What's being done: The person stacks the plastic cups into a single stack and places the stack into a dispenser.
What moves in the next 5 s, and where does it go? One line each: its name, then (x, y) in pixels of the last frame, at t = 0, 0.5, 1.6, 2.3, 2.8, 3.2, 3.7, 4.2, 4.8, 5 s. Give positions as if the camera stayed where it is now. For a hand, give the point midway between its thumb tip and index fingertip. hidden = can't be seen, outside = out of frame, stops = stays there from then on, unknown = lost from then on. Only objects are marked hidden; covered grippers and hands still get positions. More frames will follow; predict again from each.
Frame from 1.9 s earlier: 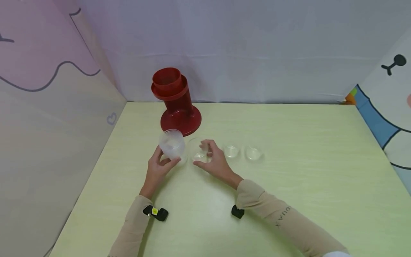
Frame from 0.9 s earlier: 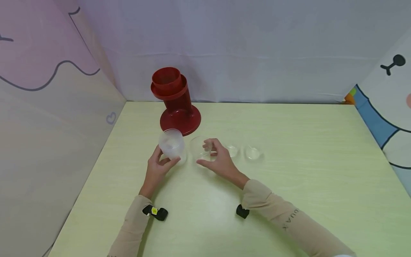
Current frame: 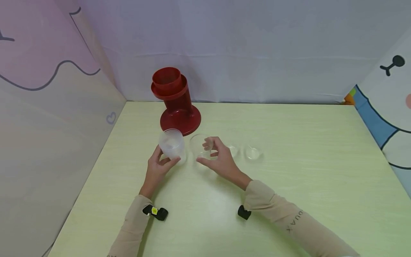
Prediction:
clear plastic cup: (201, 148) (202, 145) (201, 140) (202, 137) (202, 134) (202, 131) (198, 129) (195, 127) (187, 125) (185, 124)
right hand: (199, 149) (200, 146) (200, 140) (201, 138) (200, 136) (200, 132) (197, 130) (193, 128) (186, 126) (184, 125)

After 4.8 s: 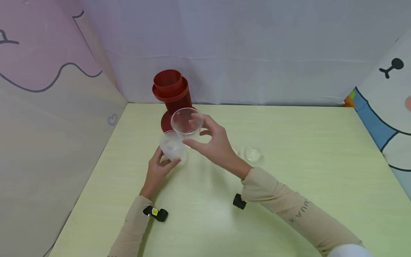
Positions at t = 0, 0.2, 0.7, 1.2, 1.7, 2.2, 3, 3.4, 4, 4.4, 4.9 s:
clear plastic cup: (188, 126) (186, 126) (183, 124) (177, 123) (173, 125) (171, 127) (169, 134) (171, 138) (172, 142) stops
right hand: (186, 127) (185, 127) (182, 125) (175, 125) (174, 122) (171, 123) (168, 130) (171, 134) (173, 139) stops

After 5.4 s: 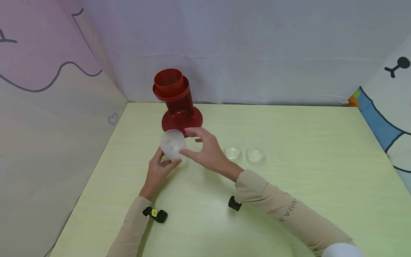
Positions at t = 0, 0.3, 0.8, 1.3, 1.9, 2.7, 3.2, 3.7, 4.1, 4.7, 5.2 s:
clear plastic cup: (233, 150) (233, 150) (233, 150) (233, 150) (233, 150) (233, 150) (233, 150) (233, 150) (227, 149) (221, 150) (220, 149)
right hand: (181, 141) (185, 140) (194, 140) (204, 140) (216, 138) (222, 141) (225, 140) (225, 141) (223, 143) (220, 145) (218, 148)

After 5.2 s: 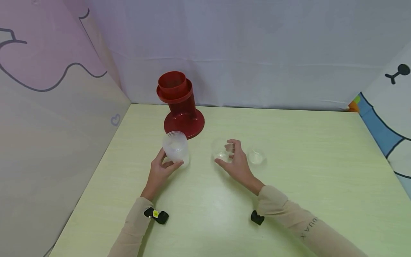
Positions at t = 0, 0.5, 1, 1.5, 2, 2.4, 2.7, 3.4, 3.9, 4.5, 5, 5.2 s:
clear plastic cup: (222, 151) (221, 149) (217, 145) (212, 141) (205, 133) (199, 128) (191, 125) (177, 125) (173, 131) (174, 137) (173, 141) (174, 143)
right hand: (220, 150) (218, 148) (215, 143) (211, 139) (205, 132) (198, 127) (191, 124) (178, 122) (173, 129) (174, 133) (174, 137) (174, 139)

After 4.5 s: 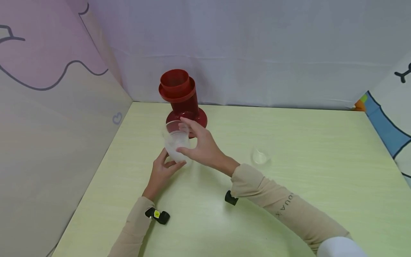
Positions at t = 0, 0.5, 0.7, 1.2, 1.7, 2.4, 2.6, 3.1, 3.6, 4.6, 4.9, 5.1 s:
right hand: (177, 134) (177, 137) (177, 139) (178, 140) (180, 142) (196, 142) (202, 144) (212, 147) (225, 150) (261, 144) (265, 144) (266, 145)

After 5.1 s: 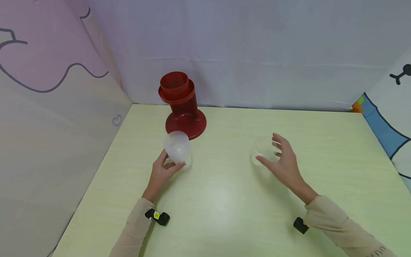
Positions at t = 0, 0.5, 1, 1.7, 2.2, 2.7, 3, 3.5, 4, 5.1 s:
clear plastic cup: (263, 151) (263, 151) (261, 152) (259, 151) (258, 150) (256, 148) (252, 146) (243, 143) (232, 141) (208, 130)
right hand: (264, 145) (264, 147) (260, 152) (258, 152) (257, 151) (254, 149) (250, 147) (241, 144) (231, 141) (208, 129)

